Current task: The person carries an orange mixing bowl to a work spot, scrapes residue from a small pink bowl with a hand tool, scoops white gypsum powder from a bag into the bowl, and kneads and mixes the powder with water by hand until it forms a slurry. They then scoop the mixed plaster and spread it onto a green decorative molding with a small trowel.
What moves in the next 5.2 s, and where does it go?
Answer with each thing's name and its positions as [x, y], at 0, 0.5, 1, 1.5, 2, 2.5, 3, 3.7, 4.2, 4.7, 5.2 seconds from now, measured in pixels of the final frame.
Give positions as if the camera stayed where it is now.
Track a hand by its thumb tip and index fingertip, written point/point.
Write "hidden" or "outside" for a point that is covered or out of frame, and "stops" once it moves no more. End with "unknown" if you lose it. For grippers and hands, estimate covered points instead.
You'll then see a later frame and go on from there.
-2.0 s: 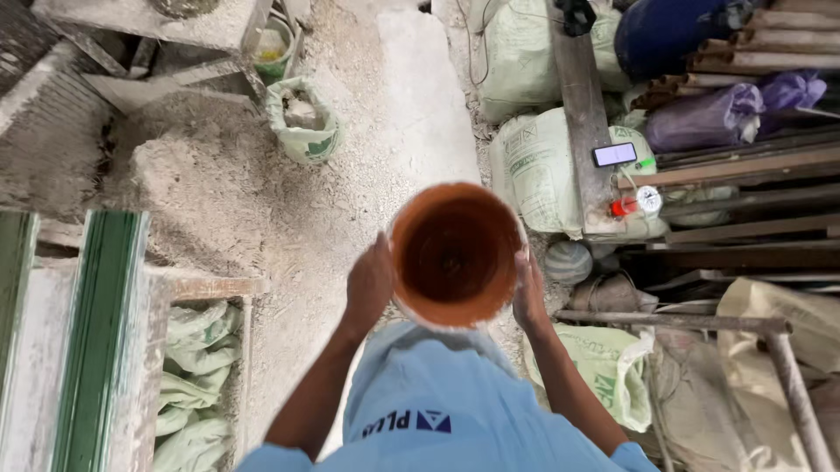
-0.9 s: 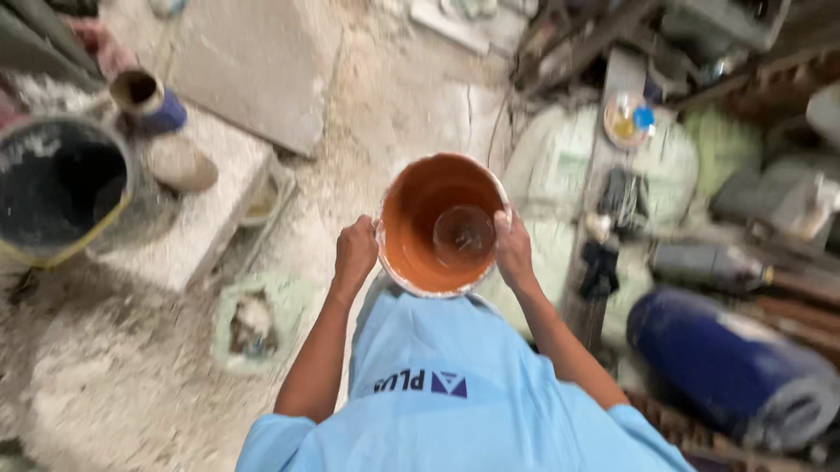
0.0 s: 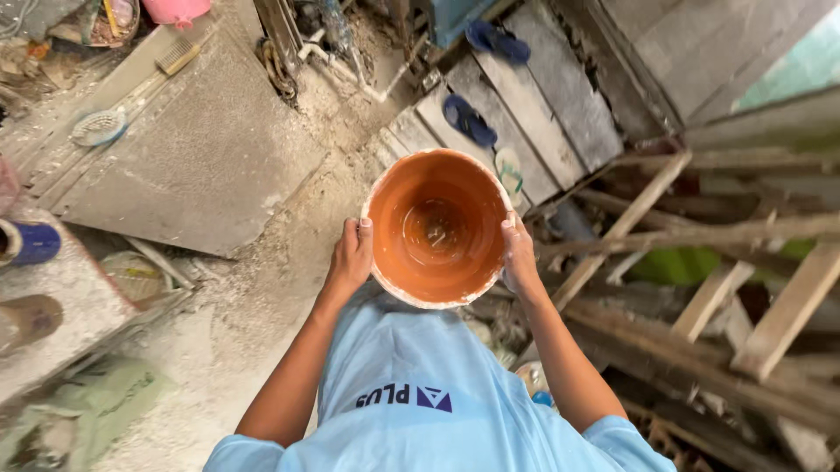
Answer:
orange plastic mixing bowl: [437, 228] [467, 63] [403, 93] [349, 170] [322, 217] [343, 183] stops
pink plastic water dipper: [176, 10] [176, 10] [176, 10] [176, 10] hidden hidden hidden [343, 95] [346, 97] stops
left hand: [366, 220]/[364, 228] [408, 104]/[399, 113] [416, 158]/[410, 169] [376, 199]/[367, 213] [339, 211]/[346, 224] unknown
right hand: [507, 220]/[498, 203] [523, 16]/[504, 13] [393, 25]/[397, 25] [346, 128]/[325, 121] [353, 151]/[342, 152] [373, 74]/[363, 79] [372, 82]/[362, 84] [349, 73]/[344, 70] stops

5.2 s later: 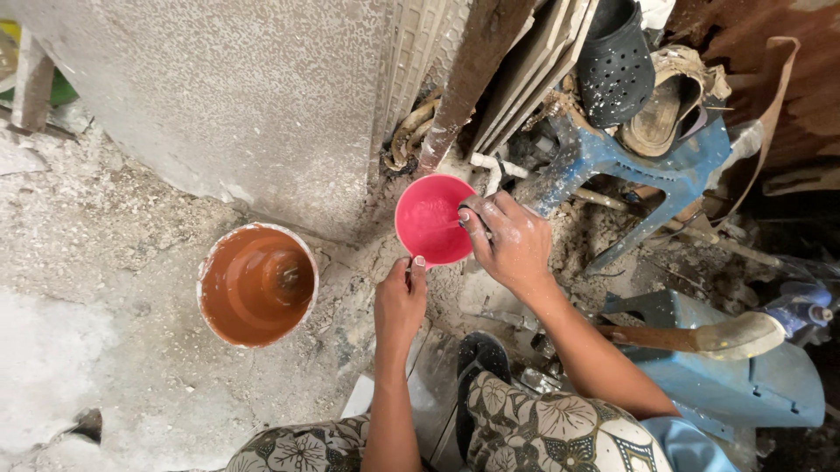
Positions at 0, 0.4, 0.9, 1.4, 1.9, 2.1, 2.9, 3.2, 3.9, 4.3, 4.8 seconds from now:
right hand: [464, 211]/[467, 205] [465, 209]/[469, 202] [467, 207]/[470, 199] [469, 207]/[470, 198] [467, 201]/[469, 191] [468, 200]/[471, 190] [471, 203]/[470, 192] [472, 203]/[472, 193] [500, 211]/[474, 195] stops

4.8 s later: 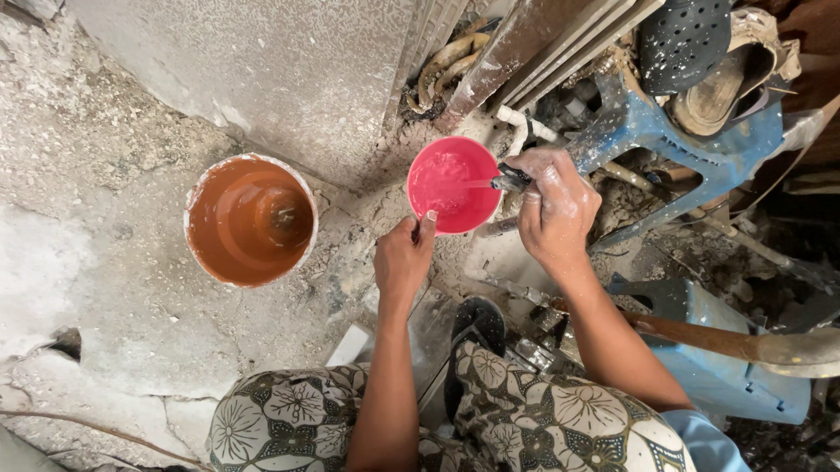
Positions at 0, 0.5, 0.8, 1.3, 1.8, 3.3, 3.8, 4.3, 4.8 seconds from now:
pink plastic water dipper: [454, 185] [457, 192] [459, 192] [456, 195] [456, 193] [450, 195] [437, 187] [441, 184] [460, 185]
left hand: [431, 216]/[420, 238] [430, 223]/[420, 241] [430, 224]/[421, 239] [429, 226]/[421, 243] [428, 224]/[419, 242] [424, 230]/[414, 242] [414, 220]/[405, 238] [418, 219]/[413, 244] [435, 224]/[428, 243]

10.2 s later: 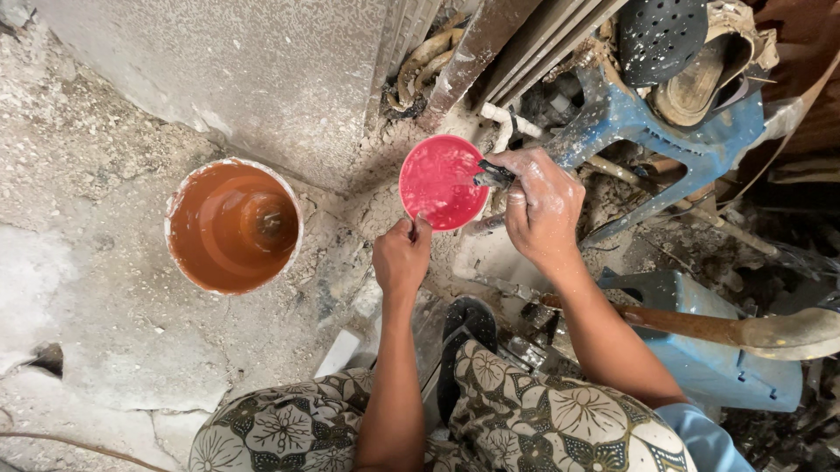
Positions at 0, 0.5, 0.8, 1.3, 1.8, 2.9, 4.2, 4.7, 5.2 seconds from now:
pink plastic water dipper: [444, 184] [446, 183] [444, 184] [443, 183] [440, 180] [337, 197] [160, 303] [180, 265] [276, 175]
black faucet handle: [496, 170] [499, 170] [499, 171] [497, 171] [497, 175] [510, 197] [510, 197] [510, 197] [517, 187]
left hand: [421, 218]/[417, 240] [422, 219]/[418, 240] [421, 219]/[416, 240] [420, 218]/[416, 238] [417, 216]/[414, 237] [330, 243]/[339, 267] [219, 320]/[215, 330] [240, 292]/[230, 293] [301, 226]/[295, 230]
right hand: [525, 188]/[495, 159] [527, 188]/[497, 159] [528, 187]/[498, 160] [528, 186]/[498, 160] [531, 184]/[499, 163] [422, 278]/[429, 288] [298, 246]/[295, 251] [300, 241]/[290, 239] [480, 242]/[444, 223]

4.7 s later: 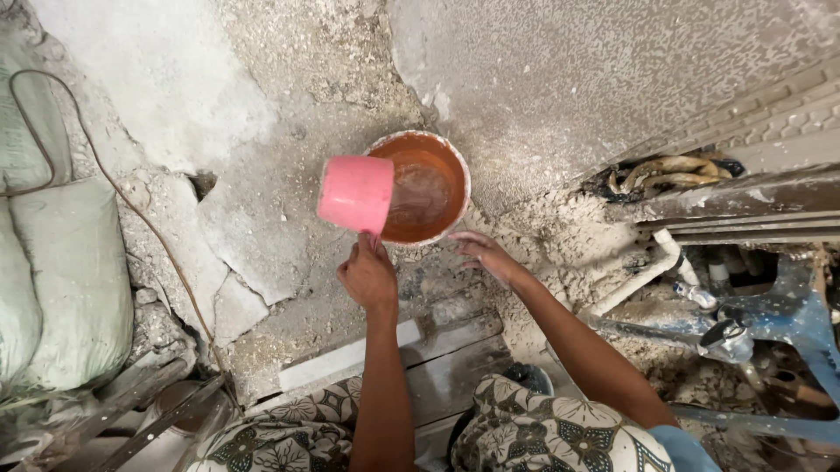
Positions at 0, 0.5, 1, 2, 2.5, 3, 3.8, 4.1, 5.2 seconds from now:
pink plastic water dipper: [357, 194] [483, 183] [626, 287] [605, 263] [601, 265] [600, 266] [594, 266] stops
black faucet handle: [719, 334] [719, 331] [718, 328] [702, 300] [705, 300] [703, 299] [706, 298] stops
left hand: [378, 243]/[370, 238] [472, 231]/[461, 230] [581, 315]/[572, 302] [568, 293]/[548, 295] [563, 291]/[545, 296] [561, 289]/[544, 295] [558, 286]/[540, 293] [559, 282]/[540, 290] [554, 279]/[534, 288]
right hand: [452, 239]/[441, 232] [653, 352]/[632, 316] [683, 320]/[719, 301] [735, 305]/[722, 289] [736, 309]/[717, 289] [732, 318]/[713, 291] [732, 317]/[716, 291] stops

